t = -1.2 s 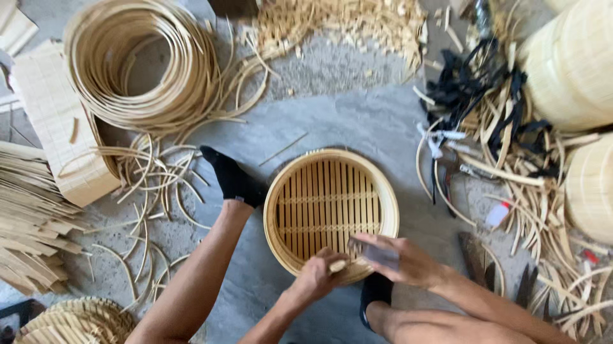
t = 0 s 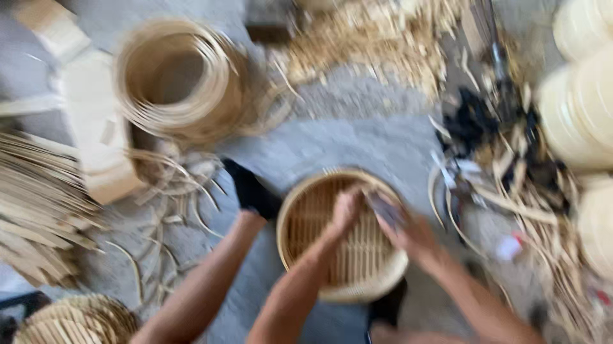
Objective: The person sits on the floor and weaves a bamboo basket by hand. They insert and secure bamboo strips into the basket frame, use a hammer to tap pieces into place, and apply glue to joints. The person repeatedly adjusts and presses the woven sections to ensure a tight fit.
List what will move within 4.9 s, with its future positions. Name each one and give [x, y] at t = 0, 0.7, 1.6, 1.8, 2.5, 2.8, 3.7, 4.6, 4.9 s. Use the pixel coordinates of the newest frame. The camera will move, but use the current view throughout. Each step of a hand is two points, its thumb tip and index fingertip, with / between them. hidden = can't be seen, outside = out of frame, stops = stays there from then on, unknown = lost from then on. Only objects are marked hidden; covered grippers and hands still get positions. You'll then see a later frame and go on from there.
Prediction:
heavy dark metal cleaver-like tapping tool: [385, 209] [423, 247] [362, 295] [357, 285] [358, 288] [334, 267] [329, 213] [319, 239] [315, 259]
short bamboo stick: [363, 191] [396, 243] [335, 291] [332, 285] [312, 265] [300, 251] [302, 211] hidden hidden
left hand: [366, 195]/[368, 181] [399, 248]/[399, 236] [334, 291]/[335, 275] [327, 286]/[330, 269] [312, 267]/[313, 245] [294, 254]/[299, 234] [305, 211]/[302, 201] [297, 243]/[299, 229] [302, 257]/[300, 245]
right hand: [382, 225]/[384, 201] [409, 253]/[408, 236] [366, 293]/[346, 268] [357, 287]/[336, 263] [345, 275]/[330, 250] [329, 260]/[314, 236] [326, 232]/[318, 202] [322, 243]/[319, 222] [322, 261]/[314, 238]

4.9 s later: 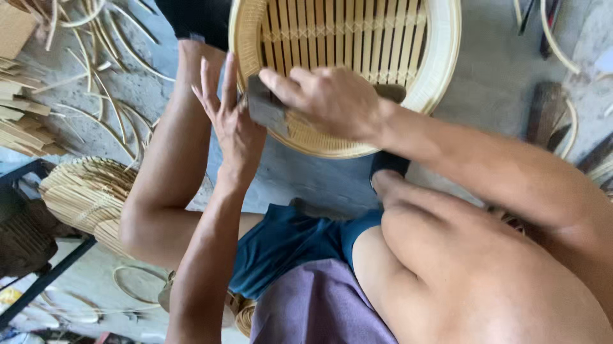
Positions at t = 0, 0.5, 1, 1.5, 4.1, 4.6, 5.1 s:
heavy dark metal cleaver-like tapping tool: [270, 106] [307, 100] [304, 158] [364, 172] hidden hidden [309, 33]
short bamboo stick: hidden [234, 112] [289, 128] [338, 143] hidden hidden hidden
left hand: [266, 100]/[261, 83] [243, 118]/[240, 110] [270, 137]/[284, 124] [334, 154]/[342, 130] unknown
right hand: [282, 108]/[263, 75] [309, 109]/[297, 60] [314, 136]/[290, 114] [370, 161]/[344, 139] unknown

